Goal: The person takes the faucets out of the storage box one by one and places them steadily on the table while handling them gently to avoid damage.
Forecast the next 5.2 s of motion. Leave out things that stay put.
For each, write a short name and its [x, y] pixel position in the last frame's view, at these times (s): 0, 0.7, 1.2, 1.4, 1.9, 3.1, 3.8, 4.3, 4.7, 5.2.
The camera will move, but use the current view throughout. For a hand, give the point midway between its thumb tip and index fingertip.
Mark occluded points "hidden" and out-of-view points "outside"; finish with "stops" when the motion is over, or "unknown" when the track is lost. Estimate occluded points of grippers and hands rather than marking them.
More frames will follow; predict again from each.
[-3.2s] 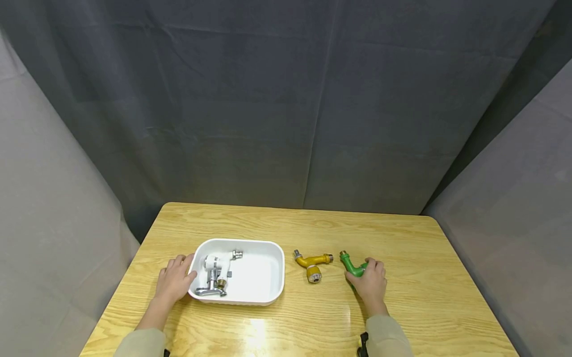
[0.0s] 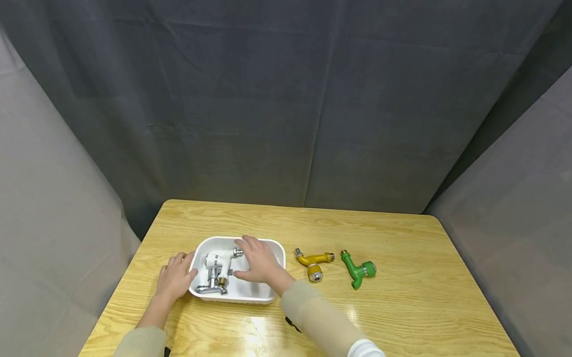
white faucet: [223, 262] [223, 262] [223, 262] [222, 262] [221, 262] [231, 264] [237, 265] [240, 267] [243, 263] [243, 256]

